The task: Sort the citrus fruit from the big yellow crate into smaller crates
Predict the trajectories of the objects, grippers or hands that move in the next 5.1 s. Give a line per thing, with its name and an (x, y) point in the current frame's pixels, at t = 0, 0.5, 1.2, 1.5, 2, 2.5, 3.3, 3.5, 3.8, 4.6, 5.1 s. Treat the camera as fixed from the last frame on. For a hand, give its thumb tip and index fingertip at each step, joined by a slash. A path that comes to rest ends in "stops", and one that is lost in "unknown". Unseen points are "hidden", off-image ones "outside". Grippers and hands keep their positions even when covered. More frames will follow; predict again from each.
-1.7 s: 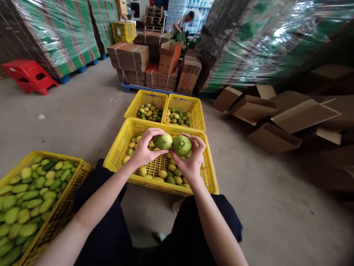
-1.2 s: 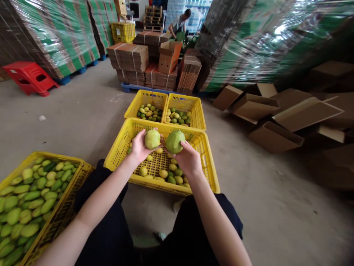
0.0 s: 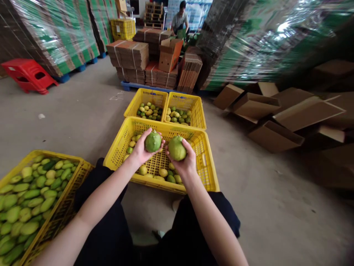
small green lemon: (153, 142) (151, 141) (150, 140) (154, 142) (152, 141) (151, 140) (155, 139) (154, 134) (157, 139) (157, 139) (155, 147)
large green lemon: (177, 149) (176, 150) (179, 148) (176, 145) (177, 146) (169, 142) (172, 148) (179, 142) (175, 142) (175, 143) (170, 154)
left hand: (153, 129)/(158, 133) (151, 128)/(159, 132) (147, 129)/(153, 133) (150, 133)/(156, 133) (150, 131)/(158, 133) (149, 131)/(153, 132) (151, 133)/(158, 135) (159, 140)/(152, 126) (163, 148)/(159, 132) (163, 148)/(157, 133) (156, 134)/(157, 152)
right hand: (181, 139)/(179, 139) (179, 140)/(176, 141) (184, 139)/(179, 139) (183, 138)/(178, 138) (181, 137)/(175, 139) (175, 141)/(174, 140) (175, 138)/(169, 141) (178, 142)/(183, 133) (173, 146)/(176, 134) (166, 147)/(177, 134) (170, 141)/(164, 150)

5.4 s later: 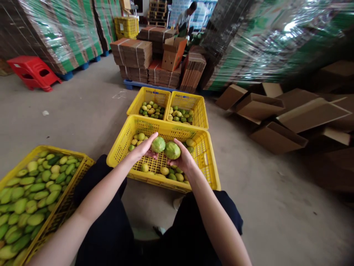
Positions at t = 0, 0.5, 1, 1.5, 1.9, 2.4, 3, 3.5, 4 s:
small green lemon: (158, 145) (162, 137) (160, 141) (150, 147) (153, 150) (157, 153) (155, 157) hidden hidden
large green lemon: (173, 151) (179, 141) (179, 147) (188, 164) (187, 165) (189, 167) (189, 158) (215, 173) (195, 178)
left hand: (159, 132)/(160, 148) (169, 148)/(165, 133) (156, 132)/(163, 134) (150, 136)/(157, 139) (153, 141)/(161, 144) (158, 143)/(164, 145) (155, 150)/(161, 152) unknown
right hand: (171, 138)/(167, 147) (173, 145)/(180, 134) (185, 144)/(182, 141) (190, 155)/(187, 154) (190, 153)/(185, 154) (191, 153)/(186, 155) (194, 148)/(189, 148) (220, 164)/(214, 162) (199, 168)/(199, 168)

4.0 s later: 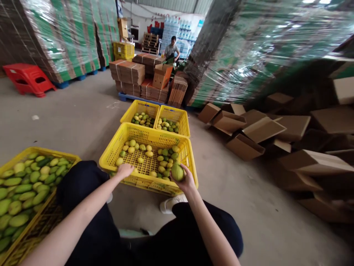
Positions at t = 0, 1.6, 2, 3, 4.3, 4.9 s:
yellow lemon: (149, 154) (149, 154) (152, 154) (150, 147) (152, 144) (155, 150)
ridged green-yellow lemon: hidden (166, 151) (167, 152) hidden (169, 139) (167, 141)
left hand: (138, 168)/(136, 166) (138, 160)/(137, 161) (149, 158)/(152, 151) (152, 145)/(152, 146) (157, 145)/(155, 137) (160, 152)/(161, 141)
right hand: (180, 164)/(180, 165) (166, 153)/(166, 151) (160, 155)/(163, 155) unknown

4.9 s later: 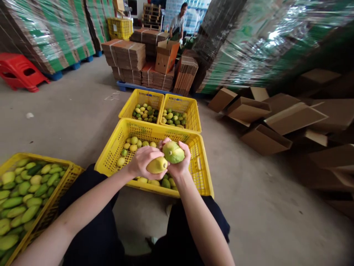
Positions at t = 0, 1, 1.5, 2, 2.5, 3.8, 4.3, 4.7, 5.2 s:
yellow lemon: (157, 166) (149, 146) (150, 142) (150, 137) (155, 142) (146, 144) (152, 140) (151, 141) (150, 133)
ridged green-yellow lemon: (174, 153) (166, 145) (165, 146) (167, 143) (169, 140) (162, 151) (170, 142) (169, 143) (169, 139)
left hand: (165, 169)/(165, 155) (148, 138)/(154, 144) (156, 140)/(152, 140) (159, 147)/(150, 130) (159, 149)/(158, 132) (149, 131)/(149, 143) (158, 147)/(152, 131) (158, 146)/(152, 135) (149, 135)/(148, 128)
right hand: (179, 140)/(166, 142) (168, 137)/(162, 141) (165, 139)/(165, 140) unknown

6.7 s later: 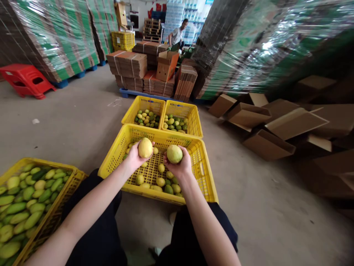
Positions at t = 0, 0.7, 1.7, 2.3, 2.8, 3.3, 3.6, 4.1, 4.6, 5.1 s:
yellow lemon: (145, 148) (144, 147) (146, 146) (147, 145) (143, 145) (146, 145) (147, 144) (149, 145) (149, 146) (150, 140)
ridged green-yellow lemon: (174, 154) (174, 153) (168, 155) (168, 152) (167, 149) (166, 149) (167, 151) (166, 152) (165, 153) (174, 146)
left hand: (143, 141)/(149, 138) (141, 139)/(148, 137) (144, 137)/(153, 137) (146, 136)/(149, 137) (141, 137)/(151, 138) (143, 138)/(152, 141) (145, 136)/(153, 140) (147, 136)/(156, 144) (146, 136)/(157, 144) (158, 148)/(147, 132)
right hand: (178, 142)/(173, 147) (176, 141)/(176, 144) (171, 148)/(170, 146) (173, 142)/(165, 146) (171, 141)/(165, 143) (171, 141)/(165, 143) (174, 142)/(164, 147) (171, 143)/(159, 147) (170, 143)/(160, 147) (165, 147)/(177, 138)

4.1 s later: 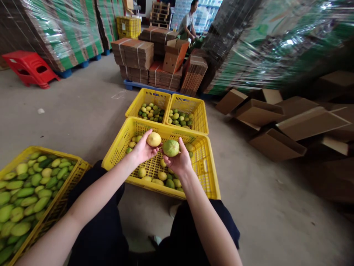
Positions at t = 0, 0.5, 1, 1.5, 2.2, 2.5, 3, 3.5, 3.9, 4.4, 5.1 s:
yellow lemon: (154, 140) (154, 140) (155, 134) (161, 140) (162, 140) (162, 141) (162, 139) (155, 133) (146, 134) (144, 138) (146, 140)
ridged green-yellow lemon: (171, 148) (170, 148) (180, 141) (175, 141) (173, 143) (174, 142) (173, 143) (174, 141) (175, 142) (177, 147) (178, 148)
left hand: (152, 130)/(161, 138) (151, 130)/(162, 139) (163, 143)/(153, 126) (158, 143)/(166, 132) (153, 141)/(167, 132) (153, 142)/(166, 132) (150, 142)/(166, 132) (162, 143)/(155, 126) (146, 121)/(149, 125) (142, 128)/(146, 129) (146, 129)/(152, 130)
right hand: (177, 138)/(164, 142) (176, 138)/(165, 142) (171, 142)/(183, 134) (178, 146)/(177, 133) (179, 148)/(174, 133) (178, 148)/(174, 133) (178, 148)/(171, 134) (167, 145)/(178, 133) (180, 137)/(177, 137) (181, 138)/(182, 139) (182, 138)/(177, 140)

